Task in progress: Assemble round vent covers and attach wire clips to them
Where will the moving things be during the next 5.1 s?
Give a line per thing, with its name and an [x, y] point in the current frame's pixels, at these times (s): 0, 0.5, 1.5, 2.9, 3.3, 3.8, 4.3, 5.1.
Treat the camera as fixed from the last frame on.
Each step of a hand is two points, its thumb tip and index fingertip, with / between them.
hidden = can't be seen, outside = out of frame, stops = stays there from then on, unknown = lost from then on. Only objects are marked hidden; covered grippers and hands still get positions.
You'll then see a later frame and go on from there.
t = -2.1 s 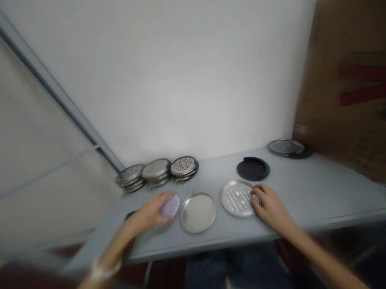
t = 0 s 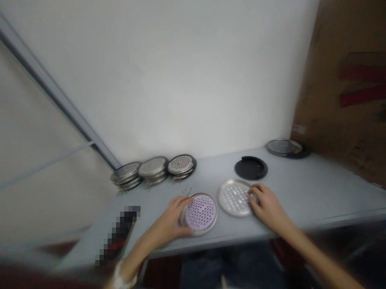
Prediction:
plain round metal dish: [200, 214] [199, 214] [193, 208] [219, 215] stops
purple perforated disc: [201, 213] [198, 214] [193, 207] [217, 215] [217, 214] hidden hidden hidden
perforated round metal lid: [236, 198] [236, 198] [229, 201] [230, 198] [225, 201] [218, 207] stops
left hand: [194, 234]/[195, 201] [193, 244]/[194, 210] [186, 189]/[188, 187] [216, 237]/[206, 204] [214, 232]/[205, 203] stops
right hand: [250, 196]/[247, 196] [250, 196]/[248, 195] [241, 207]/[240, 199] [239, 185]/[234, 180] [230, 192]/[226, 186] [225, 198]/[222, 191] [230, 204]/[225, 194] [264, 165]/[269, 158]

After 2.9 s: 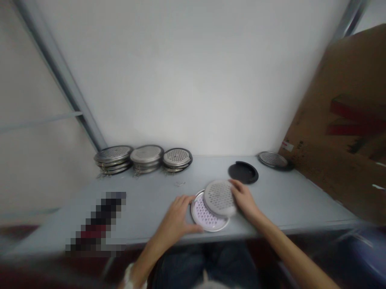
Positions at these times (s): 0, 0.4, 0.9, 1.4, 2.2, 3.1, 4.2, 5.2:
perforated round metal lid: [220, 198] [215, 201] [209, 205] [210, 206] [210, 206] [210, 202] [210, 203] [212, 197]
black round plastic cover: [243, 173] [243, 173] [243, 173] [243, 173] [243, 173] [220, 198] [214, 203] [215, 198]
left hand: [205, 233]/[198, 200] [204, 228]/[198, 200] [201, 226]/[198, 199] [202, 228]/[199, 199] [202, 227]/[198, 200] [202, 226]/[198, 199] [203, 224]/[203, 201] [208, 216]/[205, 194]
right hand: [231, 187]/[227, 182] [222, 192]/[219, 186] [218, 197]/[215, 190] [222, 203]/[218, 193] [254, 172]/[259, 166] [232, 194]/[230, 191] [223, 197]/[227, 196] [227, 202]/[228, 190]

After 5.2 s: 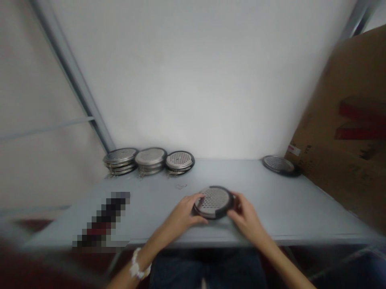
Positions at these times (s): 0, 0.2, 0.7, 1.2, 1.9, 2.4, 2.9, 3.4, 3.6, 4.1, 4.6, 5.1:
perforated round metal lid: [212, 201] [209, 190] hidden hidden hidden hidden hidden hidden hidden hidden hidden hidden
black round plastic cover: [215, 202] [215, 194] [213, 196] stops
small metal wire clip: [183, 186] [183, 186] [183, 186] [183, 186] [190, 187] [206, 202] [220, 212] [222, 211] [222, 212] [216, 215] [212, 216] [212, 221]
small thin wire ring: [178, 188] [178, 188] [178, 188] [178, 188] [178, 188] [178, 188] [178, 188] [179, 192] [180, 193] [198, 199] [206, 217] [206, 222]
left hand: [208, 220]/[206, 198] [200, 196]/[201, 198] [201, 205]/[199, 217] [180, 190]/[181, 190] [192, 188]/[192, 192] [206, 204]/[205, 209] [219, 214]/[222, 216] [179, 193]/[182, 191] [179, 196]/[182, 195] [199, 201]/[202, 200] [211, 220]/[212, 219] [214, 225]/[211, 228]
right hand: [227, 207]/[228, 194] [229, 206]/[232, 189] [225, 206]/[223, 196] [219, 214]/[222, 205] [219, 215]/[221, 201] [228, 208]/[225, 191] [226, 218]/[215, 212] [227, 216]/[218, 213] [227, 216]/[218, 213] [222, 216]/[217, 217] [215, 218]/[214, 224] [214, 225]/[212, 230]

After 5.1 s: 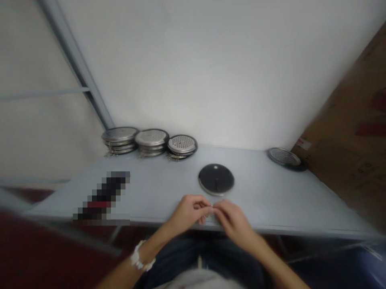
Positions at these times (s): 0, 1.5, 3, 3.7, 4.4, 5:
small metal wire clip: [213, 207] [212, 207] [212, 207] [211, 205] [208, 210] [209, 221]
small thin wire ring: [211, 209] [210, 203] hidden [210, 202] [205, 195] [203, 195]
left hand: [215, 211]/[211, 214] [213, 206]/[212, 202] [212, 208]/[213, 209] [212, 205]/[209, 203] [206, 195]/[204, 193] [204, 194]/[202, 191]
right hand: [215, 211]/[212, 216] [216, 210]/[214, 218] [212, 212]/[213, 216] [214, 211]/[211, 213] [213, 212]/[212, 217] [211, 226]/[207, 228]

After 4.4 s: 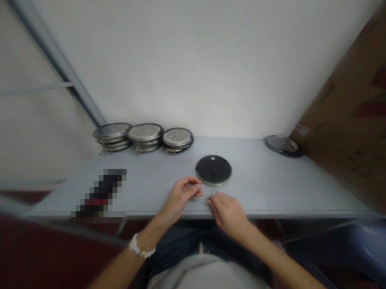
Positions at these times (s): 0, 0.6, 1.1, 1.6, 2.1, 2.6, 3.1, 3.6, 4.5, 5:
small metal wire clip: [206, 200] [206, 211] [193, 231] [194, 227] [201, 214] [209, 199] stops
small thin wire ring: [200, 185] [198, 186] [201, 188] [202, 188] [202, 188] [204, 190] [207, 192] [209, 193] [210, 199] [211, 202]
left hand: [203, 186]/[201, 184] [200, 185]/[198, 182] [203, 188]/[201, 186] [204, 188]/[201, 187] [204, 189]/[202, 188] [210, 202]/[208, 201] [211, 201]/[208, 203] [209, 198]/[209, 191] [212, 204]/[212, 208] [212, 204]/[211, 207]
right hand: [210, 202]/[210, 206] [209, 215]/[205, 217] [199, 236]/[193, 237] [199, 233]/[193, 235] [208, 219]/[204, 224] [211, 203]/[210, 207] [215, 203]/[210, 200] [216, 198]/[212, 198] [216, 199]/[212, 204] [216, 199]/[212, 203]

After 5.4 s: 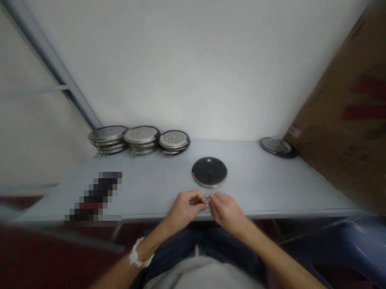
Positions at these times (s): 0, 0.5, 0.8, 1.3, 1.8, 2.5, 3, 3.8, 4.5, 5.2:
small metal wire clip: [207, 198] [206, 197] [207, 198] [208, 197] [209, 198] [211, 197] [210, 198] [210, 198] [204, 200] [213, 185]
left hand: [209, 205]/[205, 206] [207, 201]/[195, 205] [208, 203]/[201, 203] [205, 200]/[209, 200] [205, 203]/[211, 202] [204, 202]/[211, 201] [206, 205]/[216, 207] [204, 204]/[214, 206] [199, 193]/[203, 193] [213, 189]/[214, 187]
right hand: [211, 201]/[209, 206] [210, 200]/[207, 202] [210, 201]/[207, 202] [209, 201]/[207, 204] [210, 202]/[209, 208] [212, 199]/[211, 207] [212, 200]/[209, 206] [212, 200]/[210, 208] [207, 204]/[208, 209] [214, 187]/[210, 183]

